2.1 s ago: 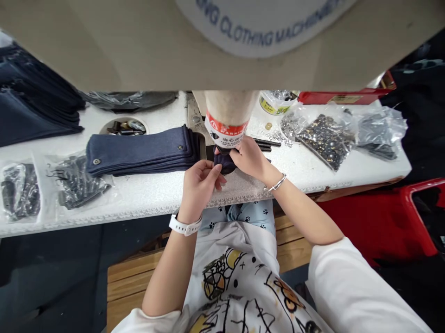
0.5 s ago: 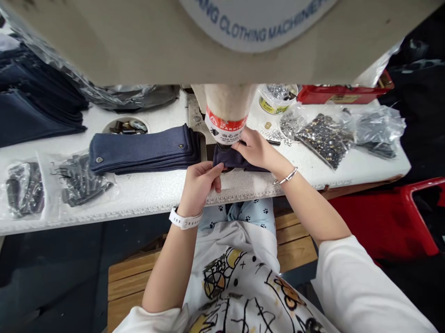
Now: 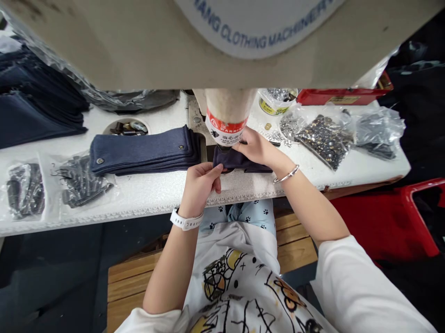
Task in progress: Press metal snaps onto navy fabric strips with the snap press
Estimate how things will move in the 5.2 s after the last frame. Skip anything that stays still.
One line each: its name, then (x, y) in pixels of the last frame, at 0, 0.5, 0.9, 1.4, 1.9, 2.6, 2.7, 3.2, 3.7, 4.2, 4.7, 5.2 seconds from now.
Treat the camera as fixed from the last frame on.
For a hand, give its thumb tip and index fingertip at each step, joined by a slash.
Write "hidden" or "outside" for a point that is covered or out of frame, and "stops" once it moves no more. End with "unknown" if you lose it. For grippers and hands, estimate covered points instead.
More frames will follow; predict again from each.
navy fabric strip: (236, 160) (242, 163) (243, 164) (245, 164) (244, 164) (243, 163) stops
left hand: (222, 165)/(225, 176) (223, 165)/(224, 176) (222, 165)/(222, 181) (219, 162)/(219, 182) (219, 152)/(216, 166) (215, 151)/(215, 153) (215, 153)/(216, 154) (229, 163)/(219, 154) stops
right hand: (227, 145)/(223, 139) (226, 166)/(228, 162) (227, 166)/(228, 161) (229, 163)/(228, 161) (226, 163)/(227, 156) (228, 160)/(227, 155) (227, 160)/(229, 156) (228, 160)/(231, 156) (225, 148)/(227, 151) stops

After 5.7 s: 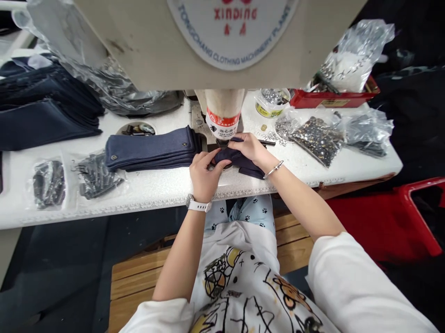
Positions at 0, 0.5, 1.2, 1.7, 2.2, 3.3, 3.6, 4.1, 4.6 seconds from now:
navy fabric strip: (238, 159) (238, 160) (239, 159) (238, 160) (238, 160) (233, 182) (228, 184) (229, 183) (227, 196)
left hand: (229, 159)/(222, 149) (229, 160)/(221, 150) (229, 160)/(221, 151) (230, 160)/(221, 151) (230, 160)/(221, 150) (213, 191)/(217, 176) (204, 188)/(205, 181) (188, 193)/(188, 173) (185, 201)/(194, 194)
right hand: (224, 142)/(222, 145) (224, 143)/(222, 146) (224, 143)/(221, 146) (224, 143)/(223, 146) (224, 144)/(223, 147) (229, 176)/(221, 176) (230, 182)/(229, 181) (253, 171)/(265, 178) (252, 198)/(252, 194)

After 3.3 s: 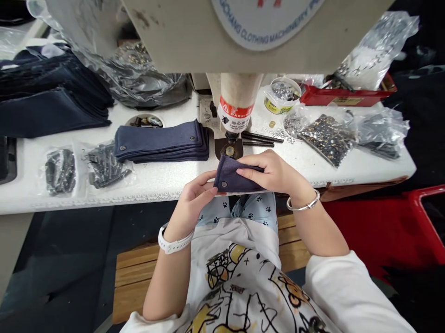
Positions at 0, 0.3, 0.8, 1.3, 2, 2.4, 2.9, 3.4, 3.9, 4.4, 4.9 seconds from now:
navy fabric strip: (241, 177) (235, 179) (236, 178) (234, 191) (228, 188) (204, 181) (210, 186) (212, 187) (211, 188) (209, 191) (209, 191)
left hand: (220, 185)/(224, 171) (211, 182)/(212, 175) (195, 186)/(195, 166) (191, 195)/(200, 188) (215, 190)/(212, 194) (194, 179)/(187, 184) (202, 181)/(198, 182) (203, 181)/(201, 185) stops
right hand: (237, 171)/(229, 171) (237, 177)/(236, 176) (261, 167)/(273, 175) (258, 194)/(259, 190) (270, 160)/(267, 152) (275, 148)/(271, 151) (240, 148)/(238, 147) (238, 146)/(233, 140) (340, 139)/(329, 138) (341, 132)/(333, 130) (342, 130)/(338, 127)

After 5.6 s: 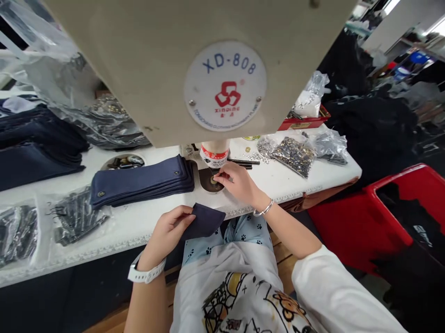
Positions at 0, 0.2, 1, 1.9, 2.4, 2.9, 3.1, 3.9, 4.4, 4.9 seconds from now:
navy fabric strip: (205, 220) (204, 220) (221, 232) (225, 229) (223, 220) (223, 213) (219, 209) (213, 185) stops
left hand: (194, 215)/(193, 219) (193, 214)/(193, 219) (220, 213)/(217, 219) (228, 239)/(221, 236) (225, 221)/(228, 227) (227, 215)/(219, 225) (222, 217)/(217, 220) (208, 179)/(208, 185) (203, 172)/(207, 178) (207, 175)/(207, 182)
right hand: (214, 177)/(217, 180) (215, 178)/(215, 183) (227, 232)/(227, 220) (238, 234)/(237, 231) (239, 227)/(234, 222) (231, 222)/(231, 219) (228, 214)/(225, 215) (221, 188)/(224, 186) (217, 178)/(216, 177) (217, 176)/(216, 176)

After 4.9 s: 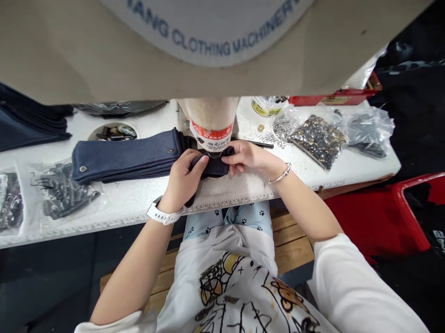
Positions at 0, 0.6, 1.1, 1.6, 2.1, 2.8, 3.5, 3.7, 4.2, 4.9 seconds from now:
left hand: (207, 157)/(207, 165) (205, 154)/(205, 162) (205, 153)/(205, 161) (205, 152)/(205, 160) (205, 152)/(205, 160) (204, 148)/(204, 159) stops
right hand: (220, 160)/(219, 159) (219, 159)/(220, 156) (218, 161)/(220, 157) (217, 160)/(219, 156) (219, 169)/(218, 160) (220, 165)/(216, 154) (220, 166)/(222, 161) (216, 172)/(220, 165) stops

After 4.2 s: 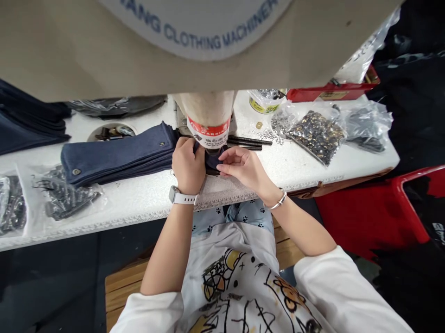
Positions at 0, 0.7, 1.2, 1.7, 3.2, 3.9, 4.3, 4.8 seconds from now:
navy fabric strip: (211, 160) (212, 160) (211, 160) (212, 159) (213, 158) (217, 200) (227, 213) (203, 221)
left hand: (201, 144)/(201, 152) (202, 145)/(201, 156) (202, 145)/(202, 153) (203, 144)/(203, 153) (202, 143)/(201, 153) (212, 202)/(215, 195) (200, 237)/(192, 239) (173, 224)/(151, 215)
right hand: (214, 168)/(221, 161) (216, 167)/(219, 162) (216, 168)/(220, 163) (216, 167)/(220, 163) (214, 168)/(229, 163) (249, 195)/(247, 192) (270, 198)/(267, 196) (248, 210)/(249, 202)

